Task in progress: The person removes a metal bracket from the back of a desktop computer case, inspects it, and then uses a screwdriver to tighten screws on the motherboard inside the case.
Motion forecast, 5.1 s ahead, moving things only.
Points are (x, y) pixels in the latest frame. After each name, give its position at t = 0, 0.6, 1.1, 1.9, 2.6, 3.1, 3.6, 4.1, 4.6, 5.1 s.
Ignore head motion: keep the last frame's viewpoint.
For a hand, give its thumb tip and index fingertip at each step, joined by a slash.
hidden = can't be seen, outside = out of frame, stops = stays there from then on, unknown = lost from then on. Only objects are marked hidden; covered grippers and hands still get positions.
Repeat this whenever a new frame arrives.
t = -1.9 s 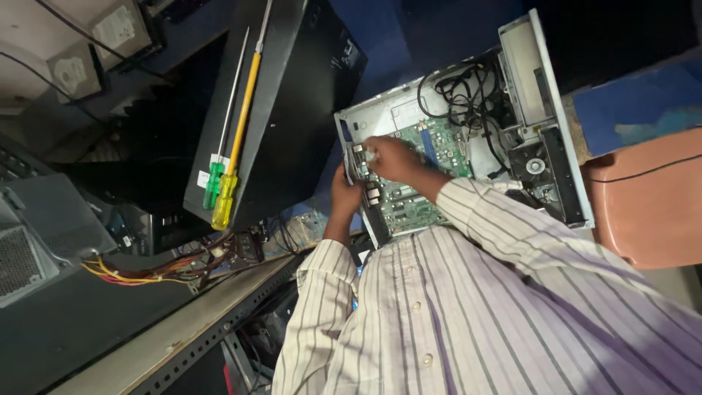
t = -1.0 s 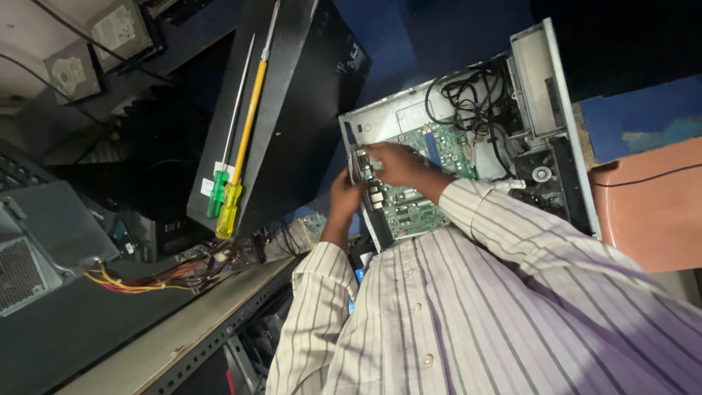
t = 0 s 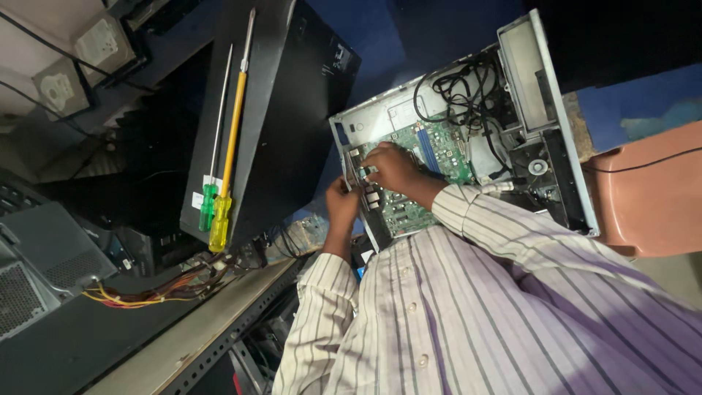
green motherboard: (417, 177) (415, 178) (417, 174) (421, 171) (424, 165) (417, 167) stops
left hand: (359, 186)/(358, 178) (367, 191)/(362, 185) (362, 189)/(358, 191) (373, 182)/(366, 176) (389, 179)/(362, 169) (385, 180)/(358, 175) (382, 177)/(351, 172) (350, 196)/(342, 192) (304, 212)/(302, 211) (307, 210)/(307, 214)
right hand: (371, 179)/(364, 166) (368, 181)/(361, 166) (375, 178)/(366, 162) (398, 195)/(390, 187) (447, 205)/(447, 198) (469, 186)/(468, 171) (468, 192)/(467, 181) (463, 191)/(458, 177) (456, 194)/(452, 183) (469, 180)/(463, 172)

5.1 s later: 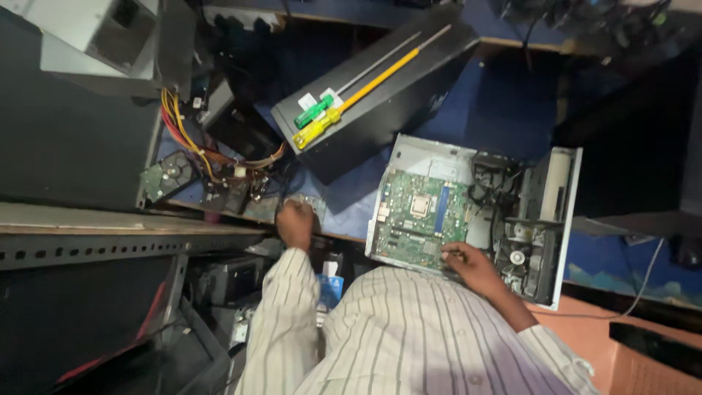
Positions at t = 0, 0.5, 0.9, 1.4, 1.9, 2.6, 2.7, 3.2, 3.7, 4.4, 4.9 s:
long yellow screwdriver: (369, 88) (369, 88) (378, 76) (387, 89) (474, 185) (514, 207) (520, 213) (533, 247) (511, 267) (496, 257) (487, 251)
small silver screw: hidden hidden hidden hidden hidden hidden hidden (445, 193) (473, 196) (453, 184) (442, 180)
left hand: (306, 202)/(301, 206) (360, 145)/(355, 136) (374, 121)/(372, 110) (374, 116)/(373, 107) (467, 217)/(467, 215) (444, 246)/(440, 239) (435, 245)/(436, 235) (445, 204)/(446, 192) (472, 202)/(473, 192) (448, 190)/(449, 181) (438, 187)/(438, 177)
right hand: (446, 258)/(443, 251) (442, 253)/(439, 249) (452, 263)/(448, 256) (453, 265)/(449, 259) (438, 272)/(434, 257) (483, 283)/(481, 272) (489, 289)/(486, 277) (539, 306)/(526, 308) (539, 322)/(535, 325) (525, 309)/(520, 316) (519, 306)/(515, 313)

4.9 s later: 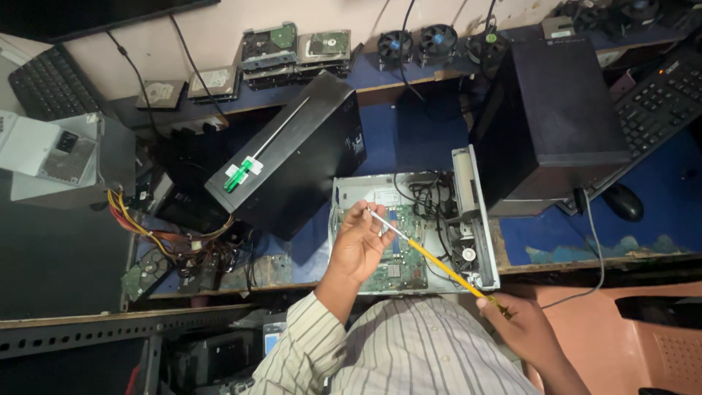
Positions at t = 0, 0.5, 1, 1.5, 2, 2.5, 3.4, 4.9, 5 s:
long yellow screwdriver: (435, 261) (437, 266) (437, 259) (436, 258) (431, 260) (441, 262) (436, 268) (451, 254) (447, 254)
left hand: (366, 216)/(363, 208) (366, 219)/(364, 213) (364, 212)/(366, 202) (365, 212)/(368, 200) (361, 215)/(367, 202) (360, 221)/(365, 210) (361, 224)/(371, 210) (376, 279)/(377, 273) (376, 278)/(376, 271)
right hand: (483, 304)/(486, 314) (483, 307)/(485, 322) (484, 304)/(487, 320) (482, 302)/(484, 318) (483, 302)/(478, 322) (495, 308)/(499, 290) (487, 315)/(477, 308) (482, 269)/(499, 267) (476, 269)/(493, 263)

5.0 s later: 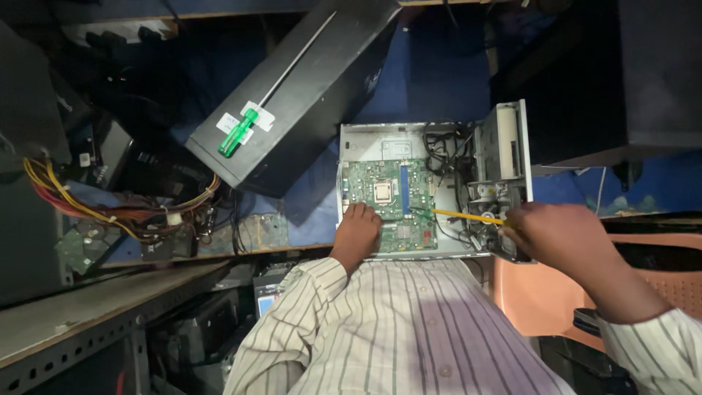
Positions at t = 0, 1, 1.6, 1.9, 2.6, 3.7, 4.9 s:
long yellow screwdriver: (472, 216) (495, 232) (488, 251) (482, 254) (477, 259) (469, 258) (446, 253)
left hand: (374, 230)/(373, 223) (379, 247)/(388, 231) (377, 248)/(388, 230) (377, 248)/(388, 230) (376, 249)/(389, 229) (376, 250)/(389, 229) (393, 245)/(399, 227)
right hand: (506, 235)/(522, 229) (531, 250)/(546, 247) (524, 270)/(537, 267) (516, 272)/(528, 268) (508, 275)/(521, 270) (496, 272)/(513, 268) (463, 246)/(475, 240)

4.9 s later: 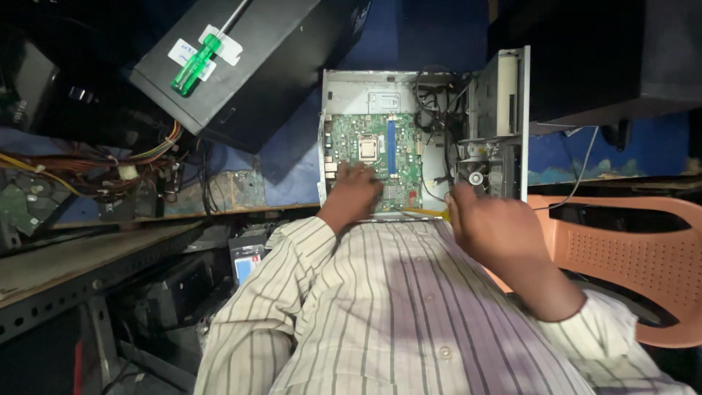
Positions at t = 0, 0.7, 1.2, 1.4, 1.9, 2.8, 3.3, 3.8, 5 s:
long yellow screwdriver: (433, 213) (456, 205) (441, 207) (425, 209) (428, 210) (418, 200) (417, 201) (415, 205) (360, 230)
left hand: (377, 206)/(384, 187) (446, 219)/(452, 202) (435, 221)/(446, 201) (432, 217)/(444, 179) (428, 215)/(434, 180) (416, 212)/(410, 175) (416, 211)/(409, 170) (407, 218)/(410, 193) (358, 237)/(351, 223)
right hand: (452, 205)/(464, 200) (446, 212)/(477, 207) (431, 218)/(466, 206) (434, 233)/(426, 209) (441, 232)/(438, 209) (409, 222)/(412, 182) (411, 227)/(416, 196) (417, 225)/(411, 201) (426, 199)/(423, 183)

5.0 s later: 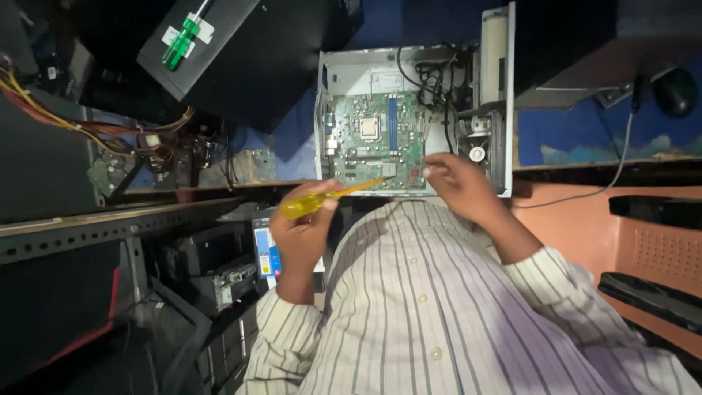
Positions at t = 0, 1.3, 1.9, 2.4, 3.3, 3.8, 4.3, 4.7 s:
long yellow screwdriver: (335, 194) (309, 148) (318, 162) (314, 164) (316, 167) (318, 167) (312, 183) (315, 176)
green motherboard: (375, 142) (382, 150) (380, 154) (379, 158) (381, 161) (383, 162) (383, 159) (380, 151)
left hand: (332, 200)/(325, 186) (314, 158)/(313, 140) (340, 184)/(316, 158) (336, 184)/(315, 164) (337, 186)/(318, 164) (338, 184)/(321, 165) (332, 194)/(320, 178) (336, 184)/(320, 166)
right hand: (427, 176)/(427, 161) (437, 186)/(427, 186) (435, 182)/(437, 167) (421, 191)/(436, 186) (430, 183)/(435, 187) (435, 184)/(439, 188) (439, 185)/(442, 188) (418, 148)/(410, 150)

